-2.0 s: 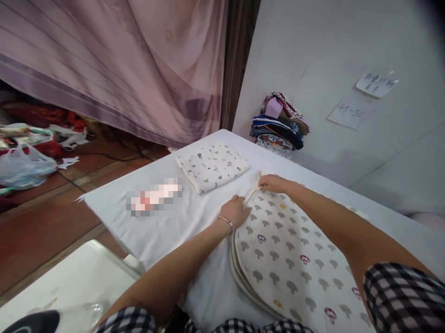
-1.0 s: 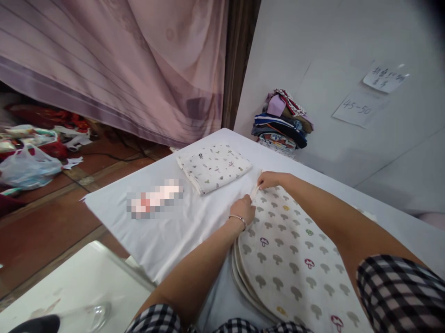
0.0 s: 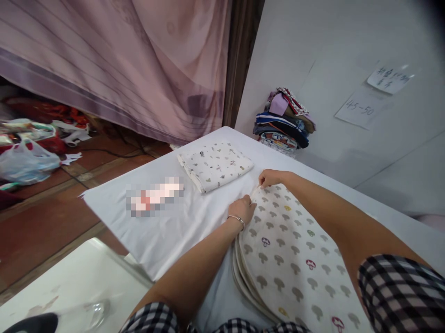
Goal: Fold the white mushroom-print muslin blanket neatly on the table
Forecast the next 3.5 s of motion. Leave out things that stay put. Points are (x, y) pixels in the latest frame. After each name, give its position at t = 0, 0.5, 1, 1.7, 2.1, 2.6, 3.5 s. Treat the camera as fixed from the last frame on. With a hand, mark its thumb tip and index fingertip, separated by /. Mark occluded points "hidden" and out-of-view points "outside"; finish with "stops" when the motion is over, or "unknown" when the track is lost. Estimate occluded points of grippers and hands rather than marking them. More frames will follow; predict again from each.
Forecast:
right hand: (263, 188)/(262, 188) (261, 189)/(258, 189) (260, 189)/(258, 189) (259, 189)/(259, 188) (261, 188)/(261, 187) (258, 189)/(257, 188) (261, 179)/(259, 172)

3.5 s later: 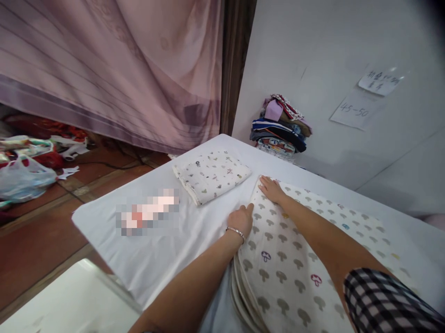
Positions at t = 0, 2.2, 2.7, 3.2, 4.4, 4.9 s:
white mushroom-print muslin blanket: (311, 252) (310, 247) (311, 248) (311, 248) (322, 255) (323, 253)

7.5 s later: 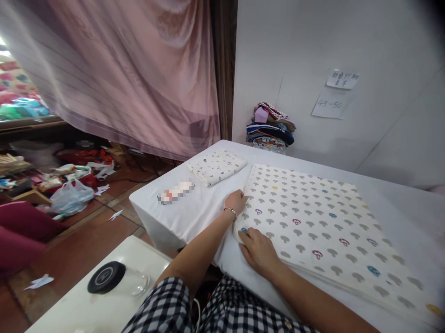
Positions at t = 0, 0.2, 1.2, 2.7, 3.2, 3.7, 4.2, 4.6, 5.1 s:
white mushroom-print muslin blanket: (305, 207) (304, 207) (307, 211) (302, 216) (301, 213) (301, 210) (300, 206) (302, 207) (296, 205)
left hand: (247, 197)/(244, 199) (244, 198)/(243, 201) (241, 198)/(239, 197) (253, 171)/(251, 170) unknown

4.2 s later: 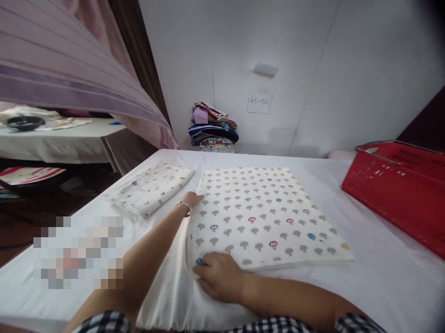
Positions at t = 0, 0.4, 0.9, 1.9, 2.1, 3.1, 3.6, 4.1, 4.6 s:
white mushroom-print muslin blanket: (254, 205) (254, 208) (249, 206) (253, 206) (254, 207) (253, 207) (253, 208) (252, 212) (250, 214)
left hand: (203, 196)/(199, 198) (202, 221)/(192, 210) (202, 240)/(189, 222) (197, 253)/(193, 234) (199, 250)/(192, 234) (215, 217)/(207, 204) (221, 194)/(213, 186) (221, 176)/(215, 172) (209, 172)/(207, 171)
right hand: (200, 282)/(199, 275) (218, 290)/(214, 276) (352, 241)/(349, 241) (346, 247)/(350, 251) (342, 243)/(342, 234) (296, 208)/(294, 198) (284, 197)/(283, 189) (264, 176)/(265, 172) (284, 171)/(282, 166)

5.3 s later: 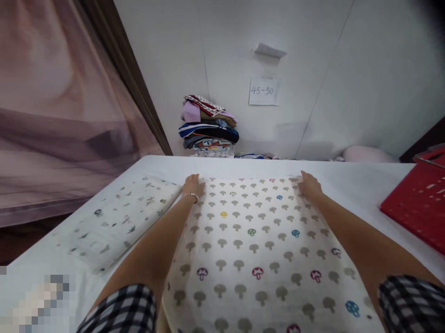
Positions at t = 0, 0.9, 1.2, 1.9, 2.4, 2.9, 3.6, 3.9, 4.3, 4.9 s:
white mushroom-print muslin blanket: (257, 242) (265, 245) (264, 250) (261, 255) (254, 254) (254, 250) (254, 251) (253, 250) (251, 253) (255, 251)
left hand: (204, 184)/(200, 177) (193, 288)/(189, 256) (178, 309)/(176, 280) (184, 245)/(182, 244) (188, 244)/(189, 245) (185, 240)/(182, 240) (180, 240)/(182, 239) (179, 239)/(183, 238) (186, 239)/(183, 239) (181, 245)/(185, 238)
right hand: (300, 182)/(300, 173) (301, 270)/(291, 248) (284, 322)/(267, 294) (202, 261)/(199, 258) (188, 234)/(192, 235) (194, 231)/(195, 230) (187, 232)/(187, 231) (186, 232)/(186, 231) (184, 232)/(184, 235) (193, 203)/(197, 207)

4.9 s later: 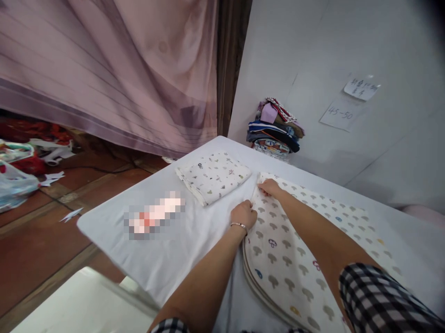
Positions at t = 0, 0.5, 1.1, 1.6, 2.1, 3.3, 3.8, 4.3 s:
right hand: (258, 186)/(261, 190) (257, 186)/(257, 188) (259, 189)/(255, 183) (262, 190)/(254, 188) (267, 188)/(262, 187) (267, 212)/(262, 210) stops

